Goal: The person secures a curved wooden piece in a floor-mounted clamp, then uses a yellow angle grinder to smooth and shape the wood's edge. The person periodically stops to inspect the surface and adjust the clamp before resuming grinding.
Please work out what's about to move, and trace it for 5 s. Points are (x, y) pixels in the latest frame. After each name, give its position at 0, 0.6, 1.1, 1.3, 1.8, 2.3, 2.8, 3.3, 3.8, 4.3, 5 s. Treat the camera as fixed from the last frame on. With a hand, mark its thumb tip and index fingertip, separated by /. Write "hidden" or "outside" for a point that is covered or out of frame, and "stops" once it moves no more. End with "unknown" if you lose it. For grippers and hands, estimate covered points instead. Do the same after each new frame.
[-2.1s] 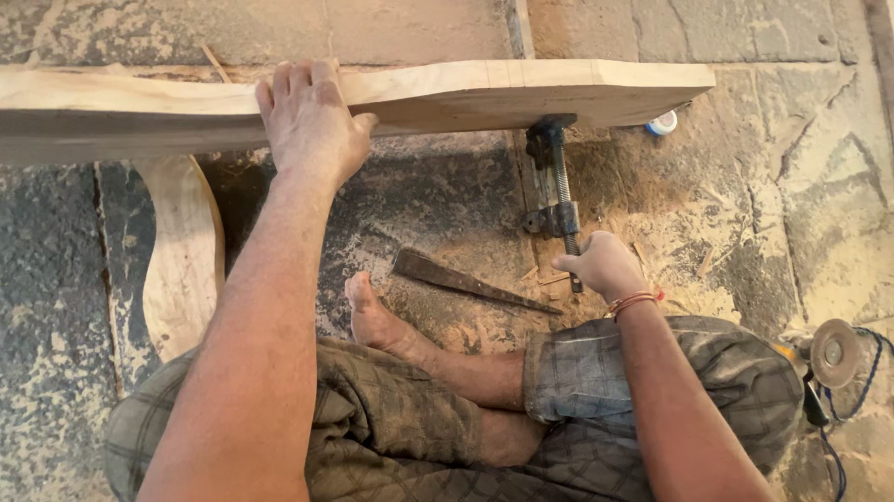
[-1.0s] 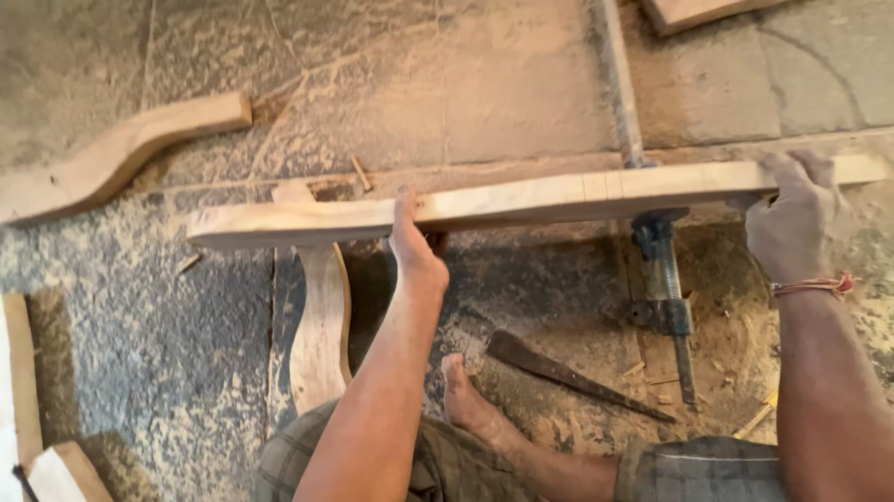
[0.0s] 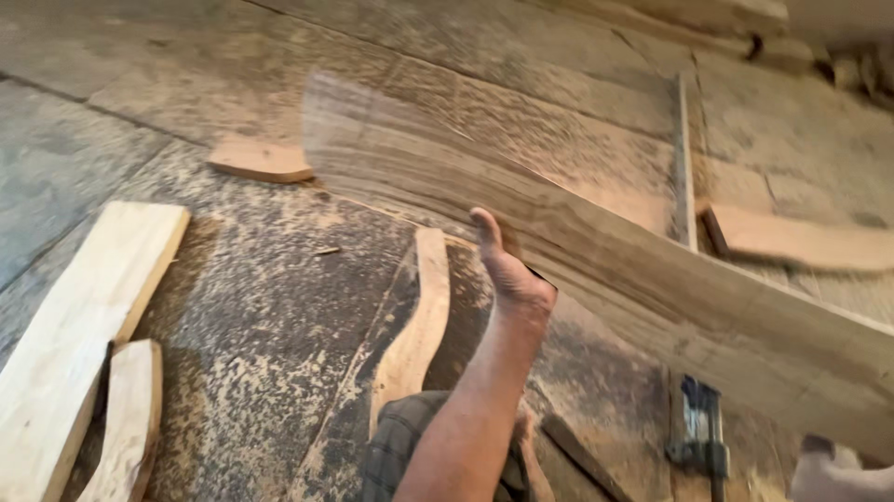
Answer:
long curved wooden plank: (601, 272) (340, 219) (354, 107) outside (617, 332) (621, 308) (572, 306) (569, 307) (525, 302) (495, 302) (477, 288)
left hand: (471, 213)/(507, 191) (248, 201)/(276, 192) (350, 38)/(303, 67) (571, 95)/(500, 94) (699, 387)/(674, 370) (599, 338)/(579, 297) (538, 317)/(535, 290) (553, 334)/(532, 297) (545, 333)/(546, 301) (576, 342)/(571, 303) (638, 361)/(625, 325)
right hand: (788, 400)/(840, 394) (703, 433)/(730, 409) (667, 402)/(688, 371) (793, 375)/(779, 345) outside outside/(856, 384) (820, 359)/(766, 353) (780, 358)/(786, 356) (775, 376)/(785, 372) (643, 484)/(733, 484) (656, 489)/outside

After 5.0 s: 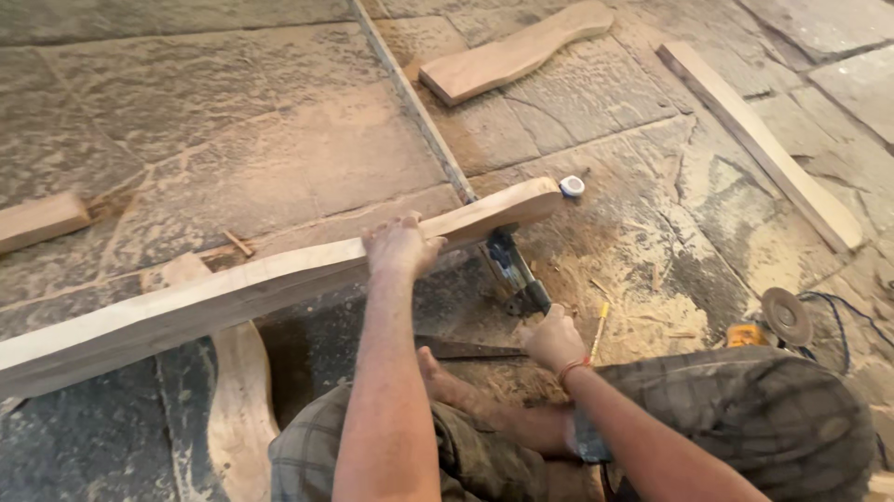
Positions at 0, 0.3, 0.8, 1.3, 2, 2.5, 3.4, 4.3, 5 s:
long curved wooden plank: (265, 286) (276, 284) (291, 280) (314, 264) (312, 264) (311, 269) (300, 269) (329, 264) (319, 281)
left hand: (442, 243)/(416, 219) (468, 239)/(442, 215) (423, 246)/(408, 235) (404, 246)/(390, 229) (411, 248)/(396, 228) (413, 251)/(399, 229) (422, 251)/(405, 225) (443, 247)/(421, 220) (441, 199)/(417, 200)
right hand: (511, 322)/(551, 304) (503, 312)/(513, 329) (506, 336)/(531, 323) (478, 346)/(495, 353) (484, 345)/(504, 349) (486, 331)/(493, 351) (494, 333)/(508, 362) (510, 328)/(529, 347) (507, 318)/(520, 297)

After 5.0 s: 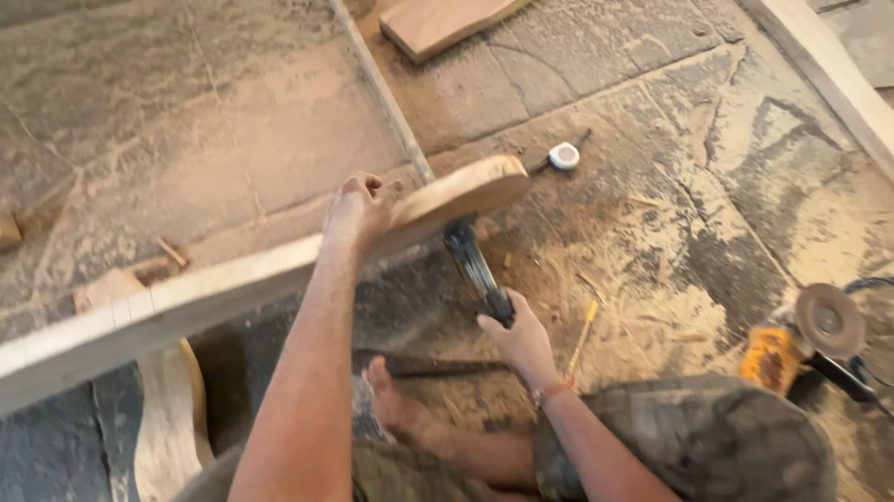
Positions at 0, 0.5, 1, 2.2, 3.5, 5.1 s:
long curved wooden plank: (244, 286) (244, 286) (244, 286) (171, 337) (229, 290) hidden
long metal bar clamp: (465, 251) (458, 267) (438, 280) (408, 282) (424, 263) (417, 274)
tapered metal file: (433, 367) (433, 367) (433, 367) (433, 367) (433, 367) (593, 323)
left hand: (397, 186)/(375, 186) (438, 182)/(415, 194) (421, 188)/(407, 201) (305, 273)/(272, 252) (277, 302)/(248, 269) unknown
right hand: (482, 318)/(501, 290) (483, 339)/(505, 308) (462, 355)/(483, 321) (429, 351)/(452, 312) (498, 362)/(484, 350) (566, 298)/(551, 330)

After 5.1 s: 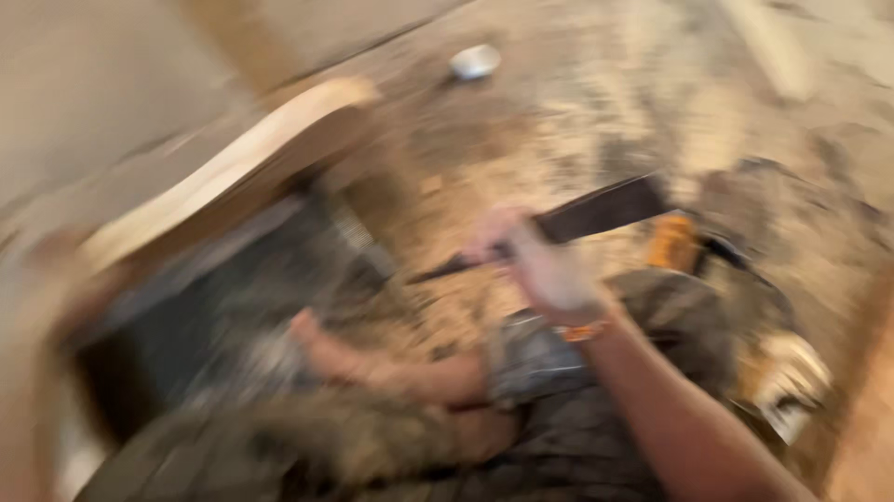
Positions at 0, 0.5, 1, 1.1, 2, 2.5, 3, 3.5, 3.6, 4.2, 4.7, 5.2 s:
long curved wooden plank: hidden (121, 240) (128, 239) (129, 237) (108, 257) (67, 271) (80, 260) (91, 252) (92, 250) (114, 250) (144, 225) (114, 245)
tapered metal file: (552, 227) (457, 290) (394, 344) (375, 368) (459, 285) (506, 242) (505, 240) (471, 265) (490, 250) (498, 254) (478, 259) (543, 179)
right hand: (502, 213)/(490, 250) (454, 289)/(458, 305) (397, 398)/(409, 372) (385, 420)/(379, 396) (429, 246)/(446, 185) (480, 208)/(502, 171) (480, 206)/(506, 181) (489, 234)/(522, 222) (504, 238)/(514, 239) (517, 249)/(521, 251) (505, 254)/(505, 252) (581, 164)/(582, 157)

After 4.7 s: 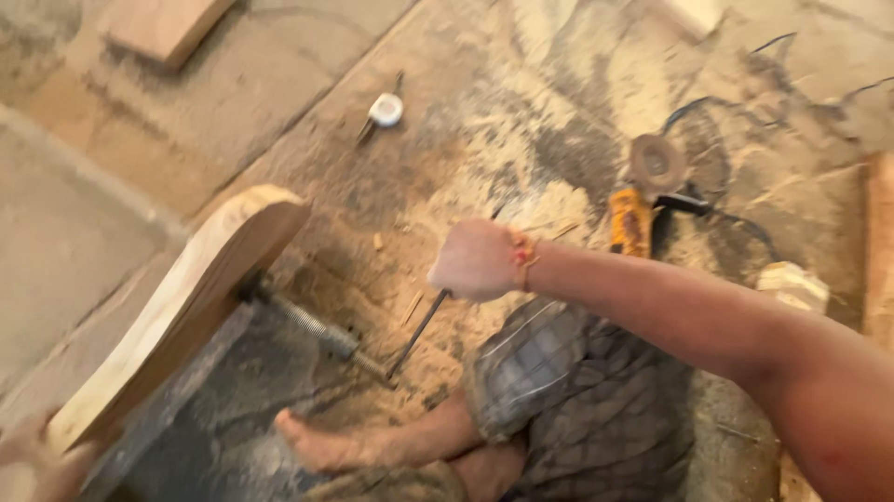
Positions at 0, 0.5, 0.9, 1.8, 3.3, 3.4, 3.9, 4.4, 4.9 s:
long curved wooden plank: (133, 363) (105, 396) (83, 406) (140, 353) (101, 452) stops
tapered metal file: (441, 297) (478, 201) (485, 185) stops
yellow angle grinder: (633, 216) (633, 216) (633, 216) (633, 216) (650, 215) (663, 199) (466, 364) (450, 303) (426, 332)
left hand: (130, 413)/(87, 391) (121, 426)/(69, 401) (101, 437)/(48, 406) (261, 226)/(223, 197) (378, 355)/(339, 316) (405, 345)/(366, 307) (404, 332)/(376, 306) (363, 328)/(350, 332) (346, 362)/(339, 344)
right hand: (467, 283)/(467, 280) (508, 177)/(508, 168) (486, 248)/(485, 232) (437, 254)/(443, 239) (646, 241)/(643, 234) (661, 226)/(651, 214) (590, 367)/(514, 370) (572, 342)/(560, 298) (467, 379)/(466, 290)

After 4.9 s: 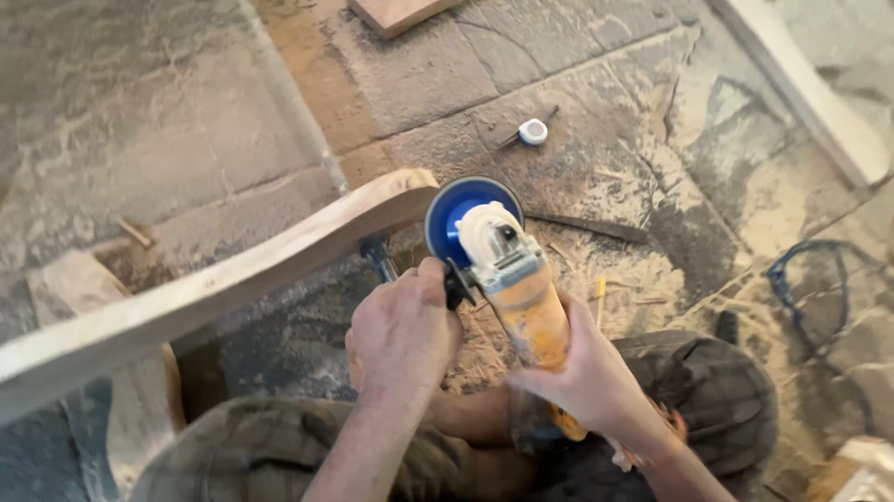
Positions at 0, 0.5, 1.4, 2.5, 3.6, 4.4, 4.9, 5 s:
yellow angle grinder: (520, 307) (572, 223) (524, 247) (523, 237) (525, 234) (523, 230) stops
left hand: (434, 307)/(433, 290) (613, 316)/(564, 263) (592, 293)/(507, 283) (595, 283)/(516, 274) (593, 283)/(527, 279) (597, 282)/(537, 268) (596, 271)/(535, 266) (597, 276)/(533, 279)
right hand: (521, 376)/(550, 301) (557, 250)/(525, 261) (538, 247)/(515, 262) (542, 234)/(518, 250) (541, 240)/(527, 240) (539, 238)/(529, 222) (545, 227)/(533, 222) (549, 230)/(535, 237)

